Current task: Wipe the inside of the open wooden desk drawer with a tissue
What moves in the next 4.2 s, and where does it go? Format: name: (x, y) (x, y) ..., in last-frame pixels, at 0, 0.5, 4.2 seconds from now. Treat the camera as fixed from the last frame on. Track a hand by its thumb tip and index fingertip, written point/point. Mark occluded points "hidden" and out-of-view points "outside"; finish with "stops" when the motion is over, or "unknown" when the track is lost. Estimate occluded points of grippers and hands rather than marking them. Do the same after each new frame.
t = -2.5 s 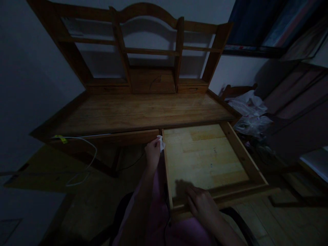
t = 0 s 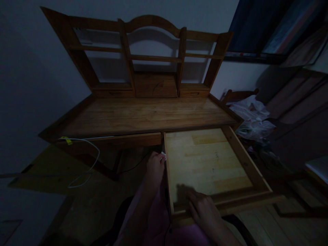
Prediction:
white tissue: (163, 156) (164, 177) hidden
left hand: (163, 158)/(166, 159) (167, 168)/(168, 168) unknown

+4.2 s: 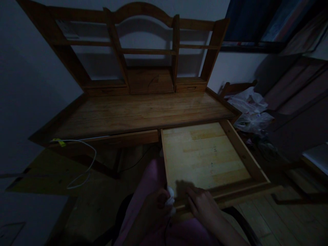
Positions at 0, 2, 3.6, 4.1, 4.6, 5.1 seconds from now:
white tissue: hidden (168, 175) hidden hidden (161, 151) (163, 168)

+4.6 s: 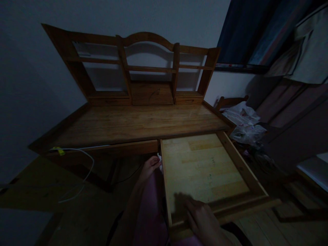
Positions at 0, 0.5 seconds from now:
white tissue: (160, 161) (162, 180)
left hand: (163, 162)/(160, 162) (163, 181)/(163, 177)

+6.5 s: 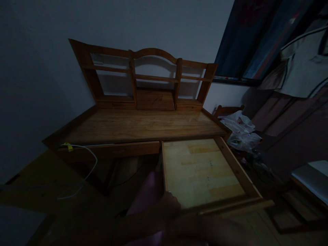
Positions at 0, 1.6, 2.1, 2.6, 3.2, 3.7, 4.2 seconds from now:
white tissue: hidden (173, 201) (166, 163) (167, 181) (171, 206) (169, 214) hidden

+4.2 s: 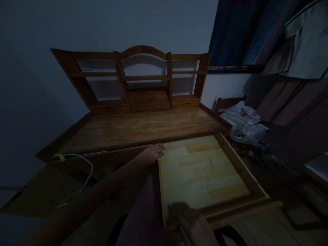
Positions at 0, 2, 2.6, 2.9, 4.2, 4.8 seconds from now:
white tissue: hidden (169, 220) (165, 209) (162, 201) (178, 176) (176, 172)
left hand: (161, 157)/(164, 156) (166, 218)/(165, 216) (177, 229)/(173, 228) (182, 229)/(188, 221) (176, 168)/(177, 163) unknown
right hand: (184, 227)/(173, 219) (182, 226)/(178, 227) (184, 228)/(178, 226) (185, 227)/(178, 227) (187, 200)/(187, 185) (180, 170)/(182, 169)

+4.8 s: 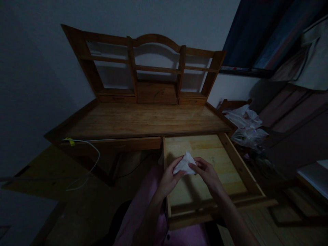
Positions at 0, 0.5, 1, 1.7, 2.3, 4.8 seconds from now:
white tissue: (185, 165) (194, 169) (189, 173) (186, 172) (189, 172) (191, 174)
right hand: (191, 163)/(190, 163) (195, 167)/(192, 166) (191, 173)/(190, 167) (187, 165)/(185, 163) (195, 165)/(192, 164) (190, 168)/(189, 169)

